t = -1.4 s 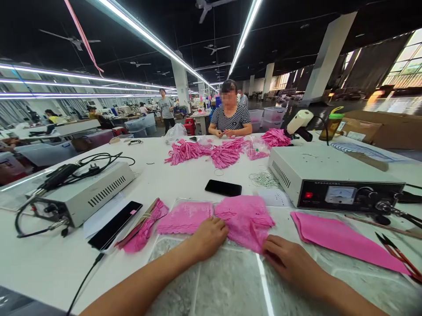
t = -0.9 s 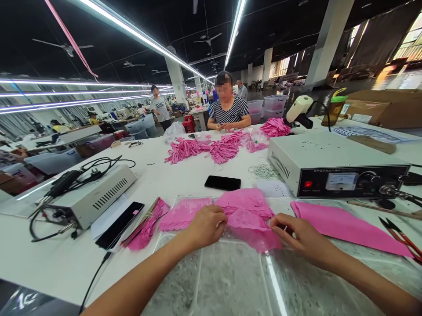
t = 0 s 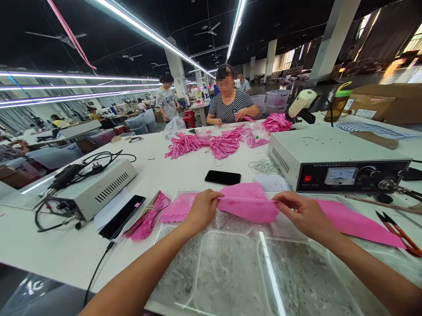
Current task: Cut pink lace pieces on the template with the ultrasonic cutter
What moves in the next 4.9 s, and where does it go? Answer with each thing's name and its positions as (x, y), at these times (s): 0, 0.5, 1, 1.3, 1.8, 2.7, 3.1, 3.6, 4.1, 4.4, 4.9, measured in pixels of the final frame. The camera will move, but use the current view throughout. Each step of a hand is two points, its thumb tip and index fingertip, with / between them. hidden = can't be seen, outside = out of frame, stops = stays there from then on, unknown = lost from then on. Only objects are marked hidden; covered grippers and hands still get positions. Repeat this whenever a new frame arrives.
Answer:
sheer pink lace piece: (248, 208) (271, 212) (256, 207) (246, 248) (247, 268) (255, 227) (269, 232) (254, 226) (306, 250) (321, 259) (364, 298)
plain pink fabric piece: (248, 210) (269, 214) (253, 211) (246, 254) (238, 277) (242, 269) (246, 273) (239, 259) stops
left hand: (214, 200)/(225, 200) (273, 218)/(263, 205) (233, 191)/(239, 188) (219, 253)/(229, 258) (218, 294)/(224, 292) (242, 312)/(249, 281) (231, 300)/(244, 276) (230, 272)/(237, 262) (286, 272)/(283, 247) (290, 251)/(290, 239) (307, 289)/(315, 291)
right hand: (278, 205)/(275, 207) (275, 202)/(272, 204) (283, 196)/(277, 197) (282, 276)/(275, 288) (253, 253)/(241, 250) (259, 241)/(255, 242) (287, 293)/(281, 302) (242, 222)/(245, 221) (326, 230)/(329, 242) (342, 247)/(350, 258) (399, 289)/(396, 302)

